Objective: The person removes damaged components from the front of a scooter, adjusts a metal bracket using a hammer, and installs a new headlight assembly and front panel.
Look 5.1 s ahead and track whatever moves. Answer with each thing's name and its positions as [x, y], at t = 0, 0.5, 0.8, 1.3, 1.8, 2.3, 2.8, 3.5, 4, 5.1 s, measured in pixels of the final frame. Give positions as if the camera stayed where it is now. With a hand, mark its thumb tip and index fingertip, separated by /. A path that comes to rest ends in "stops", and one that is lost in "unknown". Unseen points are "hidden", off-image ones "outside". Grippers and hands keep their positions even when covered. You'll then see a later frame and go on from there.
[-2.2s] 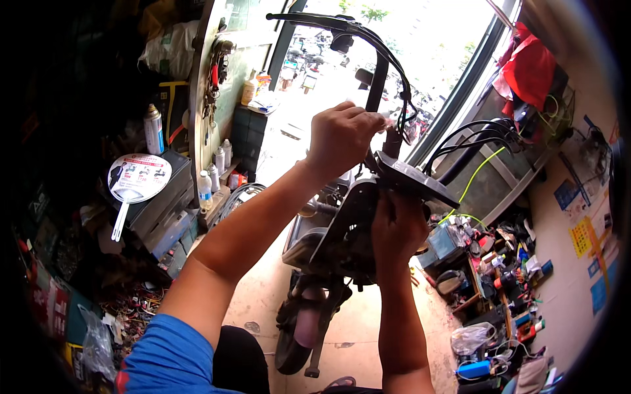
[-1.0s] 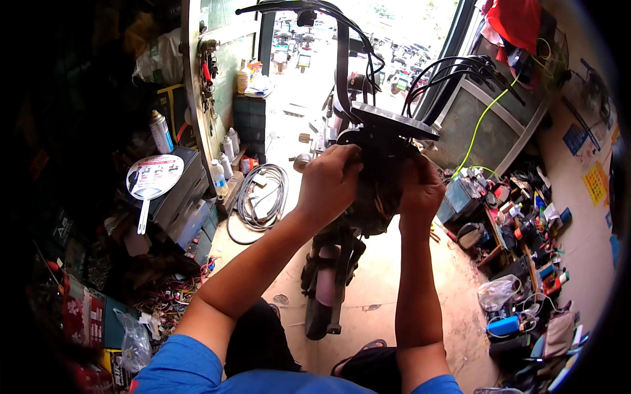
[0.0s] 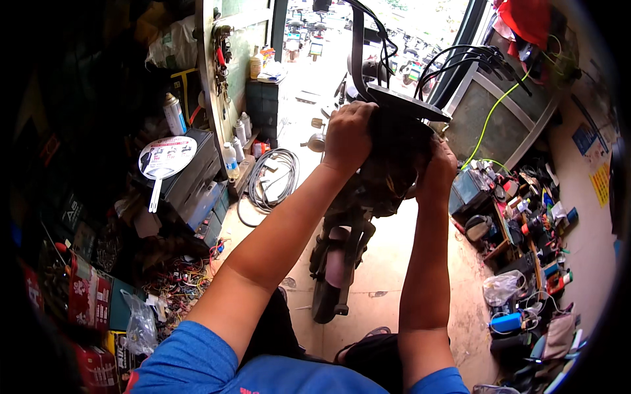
black electric scooter: [386, 160] [376, 159] [373, 158] [373, 157] [380, 157] [385, 168] [385, 156] stops
black fabric cable sleeve: hidden hidden hidden hidden [503, 223] [412, 305] [432, 286] [447, 228] stops
bundle of colored wires: [390, 183] [390, 183] [390, 183] [390, 183] [390, 183] [390, 183] [390, 181] [384, 178] [405, 156] [406, 150]
left hand: [366, 120]/[375, 107] [378, 95]/[385, 92] [367, 77]/[379, 66] [385, 64]/[387, 67] [385, 65]/[387, 67] [359, 130]/[363, 118] [366, 177]/[375, 171] [375, 168]/[378, 154] [378, 176]/[388, 162] [385, 175]/[394, 155]
right hand: [433, 133]/[420, 132] [410, 136]/[408, 129] [404, 134]/[399, 132] [413, 127]/[416, 123] [509, 219]/[504, 212] [418, 309]/[413, 307] [438, 292]/[441, 284] [397, 188]/[401, 180] [415, 161]/[418, 158] [398, 182]/[412, 155]

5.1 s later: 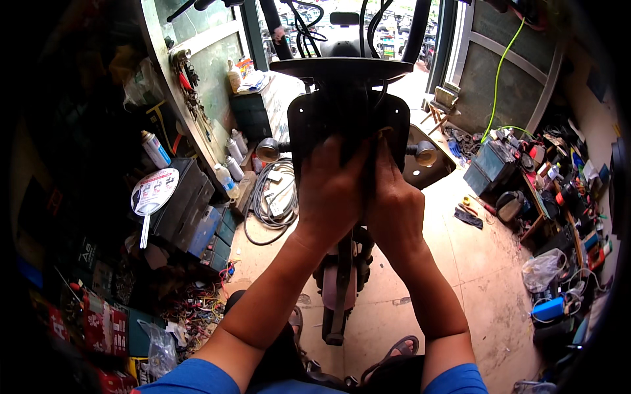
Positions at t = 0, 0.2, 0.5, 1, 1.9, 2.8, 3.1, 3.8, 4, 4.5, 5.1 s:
bundle of colored wires: [381, 133] [376, 133] [372, 134] [366, 143] [369, 142] [347, 131] [360, 141] [326, 99] [327, 98] [370, 134] [354, 133]
left hand: [360, 173]/[364, 143] [348, 167]/[353, 140] [346, 166]/[349, 138] [366, 175]/[364, 139] [361, 174]/[358, 127] [319, 148]/[318, 128] [308, 76]/[301, 78] [323, 93]/[327, 92] [323, 97]/[326, 95] [348, 132]/[352, 109] [335, 141]/[344, 112]
right hand: [379, 179]/[390, 138] [375, 174]/[383, 133] [381, 169]/[378, 133] [377, 174]/[374, 146] [387, 158]/[383, 154] [382, 144]/[372, 122] [380, 161]/[372, 145] [335, 105]/[334, 92] [341, 110]/[343, 101] [378, 144]/[383, 137] [361, 138]/[363, 134]

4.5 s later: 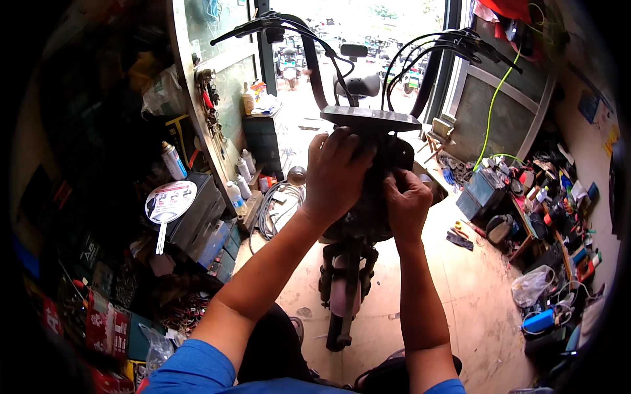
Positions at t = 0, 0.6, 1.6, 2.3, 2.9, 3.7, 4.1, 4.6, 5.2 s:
bundle of colored wires: [385, 169] [375, 169] [382, 154] [381, 160] [377, 174] [381, 170] [373, 162] [385, 155] [355, 136]
left hand: [367, 166]/[373, 149] [356, 172]/[365, 150] [367, 162]/[371, 147] [370, 170]/[368, 155] [336, 85]/[332, 70] [328, 117]/[332, 109] [350, 125]/[349, 126] [351, 130]/[353, 124] [345, 131]/[342, 122]
right hand: [389, 176]/[392, 170] [377, 171]/[377, 168] [377, 160]/[387, 149] [387, 171]/[389, 158] [440, 154]/[441, 133] [389, 175]/[389, 164] [380, 171]/[381, 159] [390, 163]/[393, 150] [360, 147]/[367, 147]

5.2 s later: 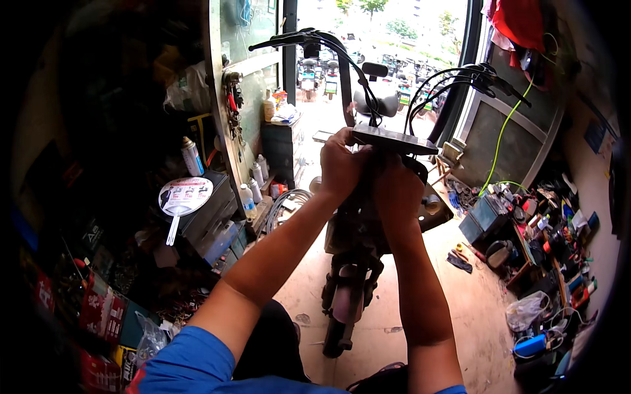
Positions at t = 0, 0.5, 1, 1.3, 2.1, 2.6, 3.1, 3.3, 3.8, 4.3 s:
left hand: [368, 148]/[366, 140] [354, 142]/[353, 138] [359, 109]/[358, 112] [251, 111]/[242, 106] [365, 147]/[372, 133] [370, 146]/[370, 141] [356, 136]/[359, 130] [343, 134]/[346, 134] [339, 140]/[343, 142] [349, 132]/[353, 129]
right hand: [380, 164]/[386, 165] [382, 167]/[388, 167] [383, 171]/[390, 168] [374, 171]/[381, 167] [380, 175]/[391, 165] stops

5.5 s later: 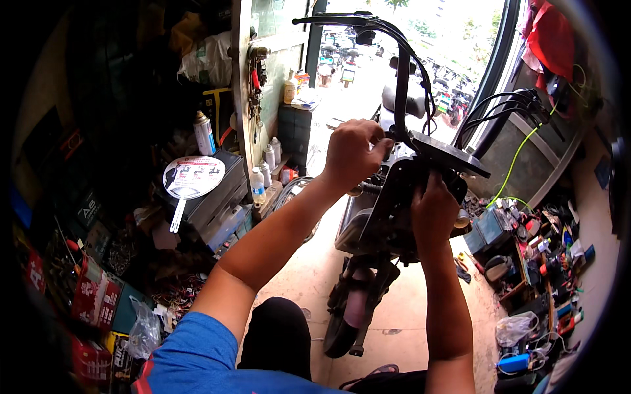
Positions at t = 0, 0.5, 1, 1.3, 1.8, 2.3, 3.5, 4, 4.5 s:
left hand: [394, 144]/[385, 142] [387, 129]/[387, 129] [390, 137]/[396, 122] [378, 143]/[377, 136] [385, 153]/[392, 145] [401, 139]/[392, 147] [394, 148]/[394, 144] [390, 130]/[394, 128] [401, 139]/[402, 137]

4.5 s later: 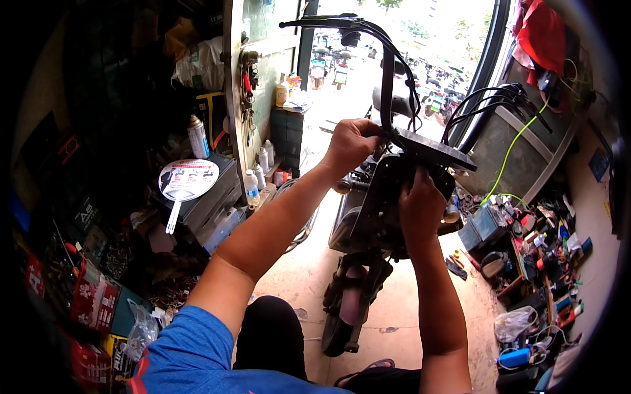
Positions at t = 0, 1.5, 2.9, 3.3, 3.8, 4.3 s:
thin black strap: [385, 133] [354, 126] [384, 135] [384, 136] [385, 141] [381, 131]
left hand: [386, 138]/[388, 135] [336, 122]/[330, 116] [386, 134]/[391, 136] [384, 130]/[386, 135] [384, 138]/[387, 140] [377, 133]/[379, 129]

